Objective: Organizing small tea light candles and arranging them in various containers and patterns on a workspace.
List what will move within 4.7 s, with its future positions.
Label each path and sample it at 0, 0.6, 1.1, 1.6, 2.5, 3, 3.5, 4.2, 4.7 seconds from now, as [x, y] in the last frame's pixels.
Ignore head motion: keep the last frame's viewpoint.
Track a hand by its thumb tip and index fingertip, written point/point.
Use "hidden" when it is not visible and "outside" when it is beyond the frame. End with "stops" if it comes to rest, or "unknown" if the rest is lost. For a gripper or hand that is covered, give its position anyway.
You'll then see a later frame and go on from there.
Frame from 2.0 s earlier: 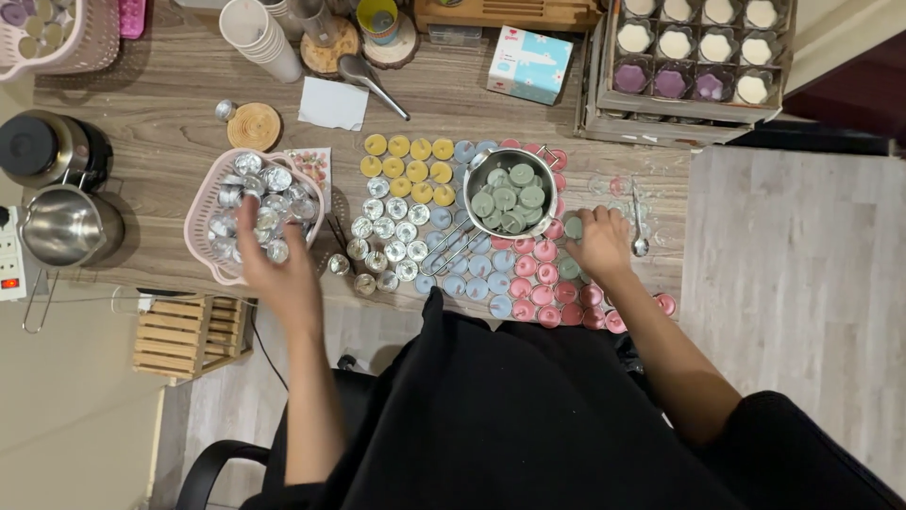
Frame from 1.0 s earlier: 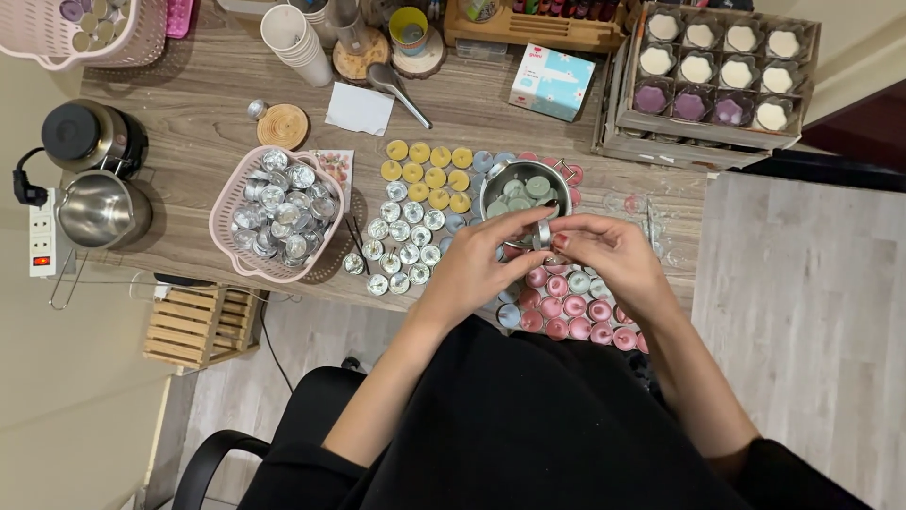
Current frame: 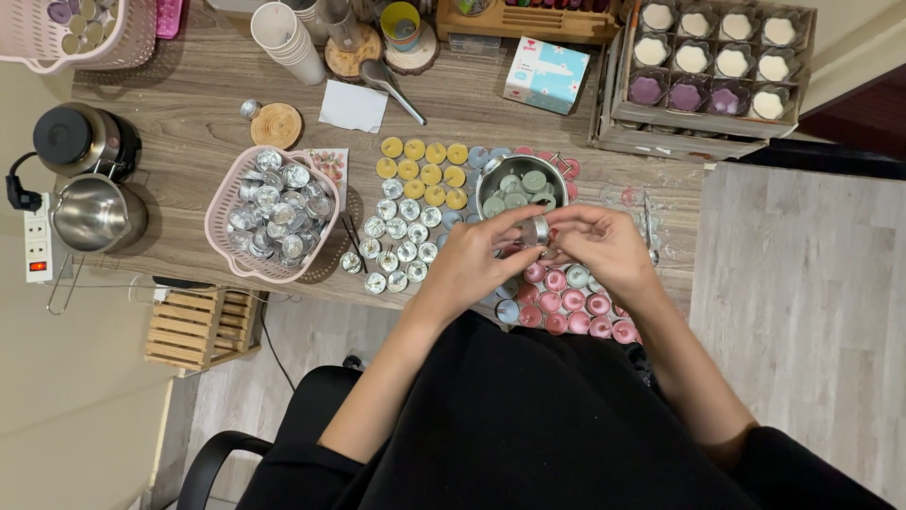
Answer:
aluminium tea light cup: [538, 229] [529, 233] [527, 228] [524, 222] [493, 207] [284, 232] hidden hidden hidden
green wax disc: [542, 229] [537, 233] [537, 227] [532, 221] [553, 206] [533, 214] hidden hidden hidden
left hand: [543, 257]/[545, 208] [538, 254]/[540, 208] [535, 246]/[536, 201] [536, 247]/[535, 199] [498, 234]/[499, 189] [295, 229]/[264, 216] [295, 217]/[267, 203] [335, 225]/[297, 201] [405, 224]/[373, 189]
right hand: [559, 239]/[543, 225] [555, 237]/[540, 223] [554, 233]/[546, 230] [556, 228]/[546, 226] [564, 223]/[570, 218] [528, 216]/[528, 210] [530, 205]/[529, 204] [594, 272]/[604, 272] [598, 257]/[612, 268]

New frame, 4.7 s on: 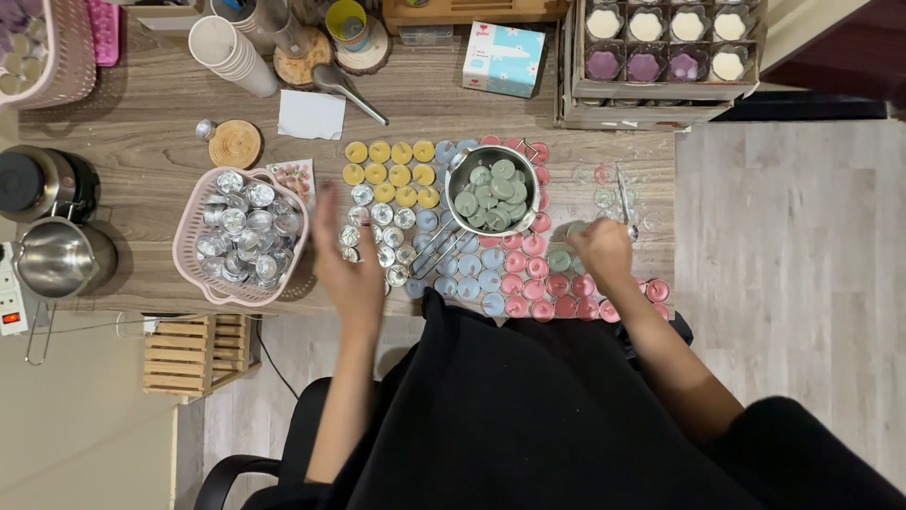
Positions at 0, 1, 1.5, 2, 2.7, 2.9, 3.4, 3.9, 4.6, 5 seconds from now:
aluminium tea light cup: [578, 232] [479, 241] [293, 216] hidden hidden hidden hidden hidden hidden hidden
green wax disc: [578, 231] [489, 239] [509, 186] hidden hidden hidden hidden hidden hidden hidden
aluminium tea light cup: hidden hidden [586, 262] [586, 262] [560, 248] [533, 237] [459, 211] [251, 242] hidden hidden
green wax disc: hidden hidden [586, 262] [586, 262] [560, 247] [536, 236] [520, 202] hidden hidden hidden
aluminium tea light cup: hidden hidden hidden hidden hidden hidden hidden hidden [587, 228] [505, 222]
green wax disc: hidden hidden hidden hidden hidden hidden hidden hidden [587, 226] [508, 222]
left hand: [363, 222]/[325, 189] [483, 259]/[491, 219] [312, 228]/[291, 204] [273, 230]/[227, 215] [395, 241]/[374, 218] [492, 263]/[478, 215] [466, 231]/[458, 191] [264, 234]/[229, 219] [375, 225]/[356, 193] [488, 228]/[497, 202]
right hand: [573, 236]/[589, 245] [507, 244]/[507, 240] [524, 191]/[526, 189] [594, 266]/[598, 249] [565, 253]/[568, 250] [544, 239]/[542, 240] [533, 206]/[522, 204] [566, 211]/[571, 196] [578, 238]/[589, 215] [507, 238]/[511, 219]

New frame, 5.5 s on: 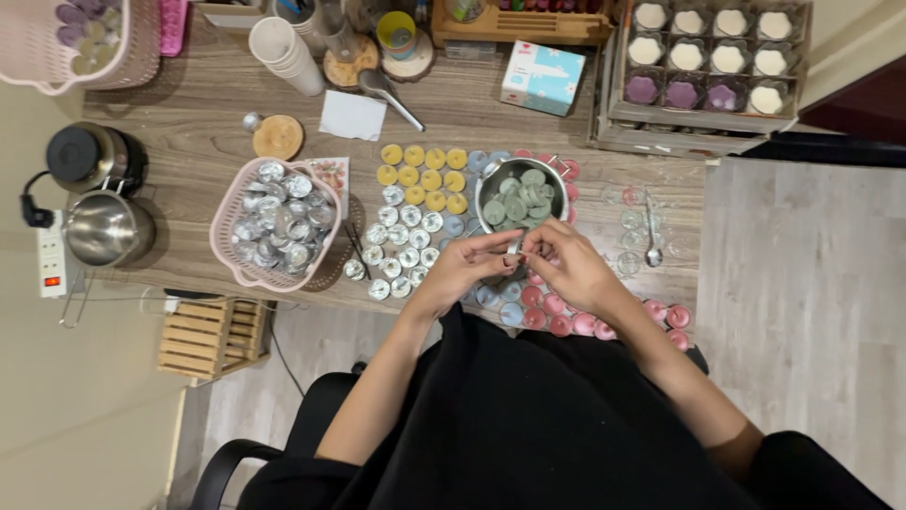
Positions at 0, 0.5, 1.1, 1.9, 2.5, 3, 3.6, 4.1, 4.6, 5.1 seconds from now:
aluminium tea light cup: [512, 248] [485, 245] [290, 219] hidden hidden hidden hidden hidden hidden hidden
green wax disc: [518, 248] [493, 245] [559, 184] hidden hidden hidden hidden hidden hidden hidden
aluminium tea light cup: hidden hidden hidden [610, 254] [535, 236] [529, 227] [524, 238] [424, 240] [277, 235] hidden
green wax disc: hidden hidden hidden [610, 252] [538, 236] [532, 227] [534, 236] [545, 199] [536, 203] hidden
left hand: [508, 261]/[517, 233] [480, 253]/[491, 226] [307, 216]/[288, 198] [402, 220]/[384, 189] [520, 236]/[537, 224] [516, 229]/[534, 209] [522, 244]/[536, 220] [419, 251]/[421, 223] [291, 234]/[272, 216] [299, 235]/[254, 205]
right hand: [526, 258]/[528, 251] [508, 246]/[509, 240] [572, 178]/[577, 173] [599, 261]/[619, 242] [532, 258]/[541, 218] [541, 241]/[547, 221] [545, 249]/[546, 245] [548, 210]/[551, 207] [525, 201]/[537, 195] [599, 257]/[607, 258]

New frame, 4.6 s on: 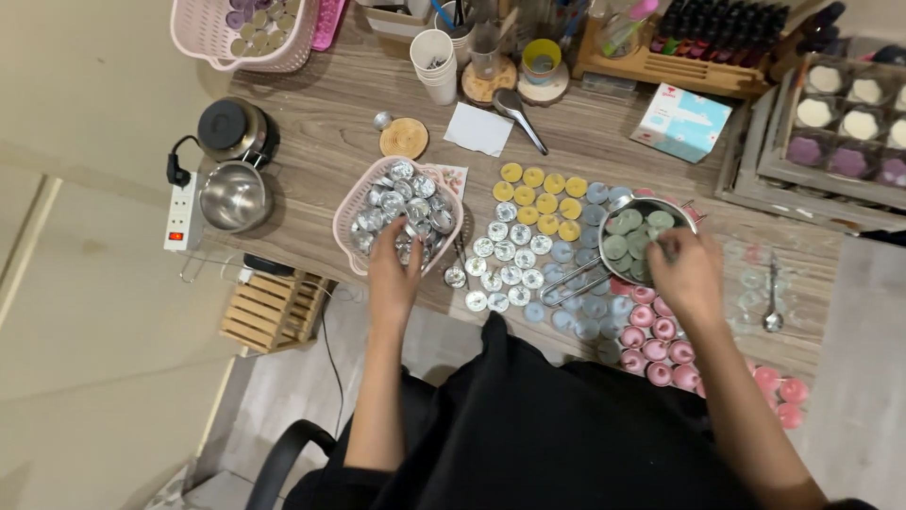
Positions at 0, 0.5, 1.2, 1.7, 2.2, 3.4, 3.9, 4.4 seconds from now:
steel melting pot with green wax discs: [647, 239] [647, 239] [637, 233] [426, 174] [106, 136] [153, 114] [176, 109] [176, 109]
small pink basket of aluminium cups: [398, 218] [398, 218] [398, 218] [398, 218] [373, 213] [287, 178] [279, 166] [279, 166]
empty aluminium tea light cup: [382, 120] [382, 120] [382, 120] [382, 120] [382, 120] [382, 120] [382, 120] [397, 157]
left hand: [417, 240]/[401, 219] [430, 243]/[400, 207] [600, 289]/[585, 291] [385, 262]/[376, 267] [116, 209]/[105, 233] [138, 171]/[132, 188] [146, 225]/[140, 216] [305, 259]/[308, 239]
right hand: [653, 246]/[665, 242] [720, 315]/[723, 316] [683, 325]/[683, 321] [604, 277]/[601, 274] [397, 250]/[407, 248] [343, 210]/[346, 222] [357, 124]/[352, 110] [364, 164]/[369, 159]

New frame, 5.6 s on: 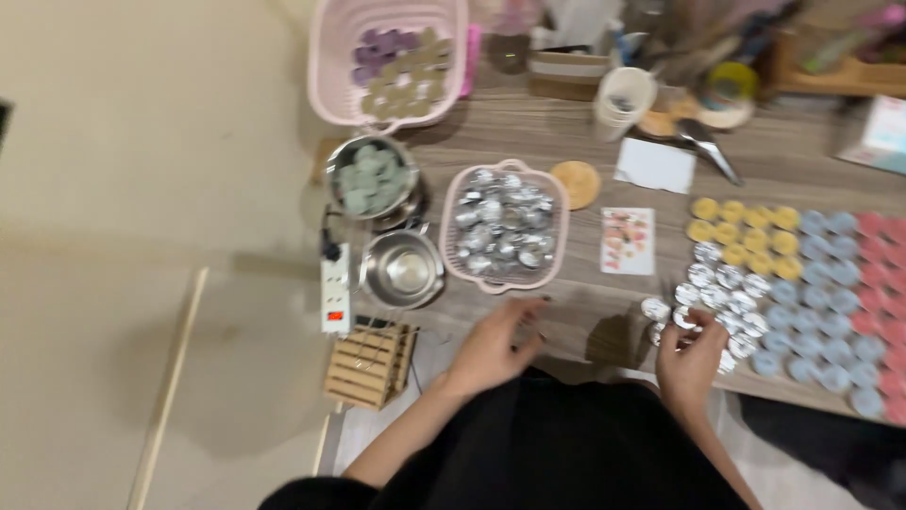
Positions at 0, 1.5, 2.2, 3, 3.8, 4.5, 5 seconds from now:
empty steel melting pot: [402, 268] [464, 135] [433, 72] [400, 31] [226, 114] [254, 151] [334, 155]
small pink basket of aluminium cups: [504, 225] [532, 255] [519, 112] [506, 106] stops
left hand: [538, 339]/[541, 300] [464, 218]/[455, 211] [464, 150]/[452, 146] [446, 40]/[438, 57] [300, 206]/[282, 198] [261, 199]/[259, 194] [324, 196]/[326, 191]
right hand: [672, 326]/[693, 314] [578, 293]/[568, 295] [552, 154]/[543, 159] [613, 200]/[606, 189] [572, 211]/[568, 198] [509, 255]/[516, 242] unknown

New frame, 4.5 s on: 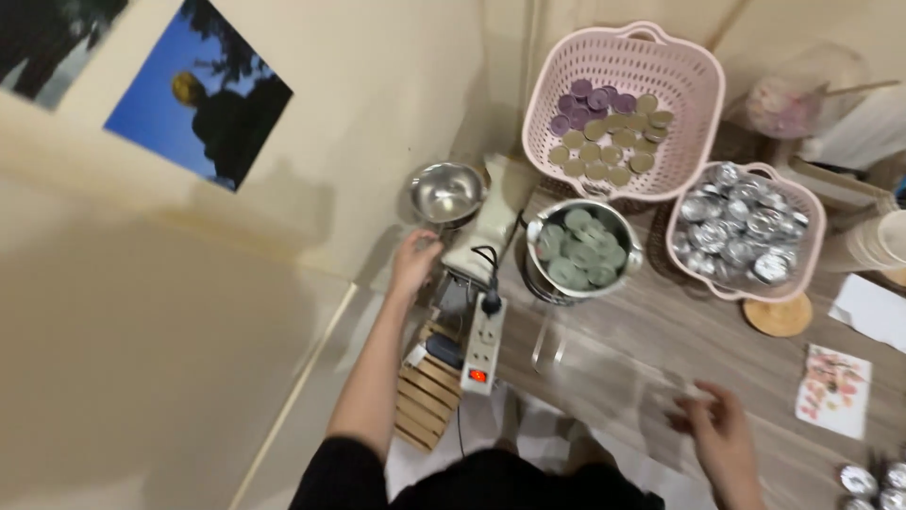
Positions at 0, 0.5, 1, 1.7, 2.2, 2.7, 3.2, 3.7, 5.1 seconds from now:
steel melting pot with green wax discs: [582, 246] [582, 246] [582, 246] [592, 270] [580, 289] [580, 277] [578, 263] [554, 287] [573, 325]
empty steel melting pot: [447, 193] [498, 209] [507, 212] stops
small round electric hot plate: [558, 282] [558, 282] [558, 282] [558, 282] [568, 326] [569, 311] [571, 303] [563, 320] [552, 355]
white power strip: [483, 344] [483, 344] [483, 344] [483, 344] [483, 344] [483, 344] [483, 344] [483, 344] [473, 372]
left hand: [439, 247]/[437, 239] [475, 248]/[476, 242] [483, 257]/[457, 243] [579, 388]/[542, 349] [571, 382]/[569, 393] [565, 369]/[562, 376] [560, 357]/[557, 360] [551, 391]/[540, 405] [476, 403]/[455, 382]

